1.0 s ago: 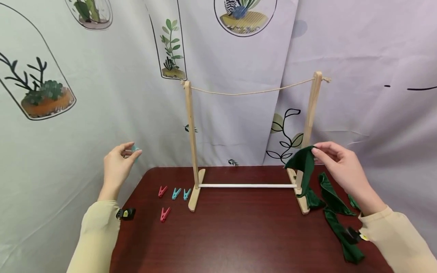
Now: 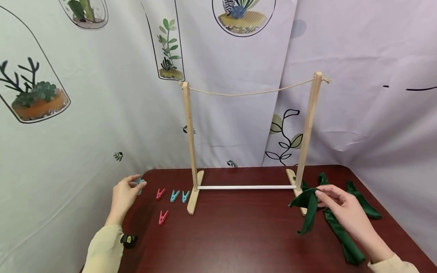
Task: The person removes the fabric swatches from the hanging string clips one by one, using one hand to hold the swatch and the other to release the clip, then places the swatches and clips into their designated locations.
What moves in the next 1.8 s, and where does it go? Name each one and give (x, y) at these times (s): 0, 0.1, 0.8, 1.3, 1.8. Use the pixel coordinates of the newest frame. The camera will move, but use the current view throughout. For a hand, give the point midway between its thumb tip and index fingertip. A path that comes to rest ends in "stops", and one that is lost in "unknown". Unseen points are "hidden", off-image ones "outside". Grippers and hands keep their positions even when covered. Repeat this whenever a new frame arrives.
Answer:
light blue clothespin: (140, 187) (141, 189) (149, 203) (152, 205) (155, 206)
dark green fabric swatch: (307, 205) (309, 209) (315, 227) (311, 227) (311, 228)
left hand: (137, 180) (138, 183) (143, 199) (148, 202) (151, 205)
right hand: (316, 192) (316, 196) (317, 210) (308, 207) (307, 211)

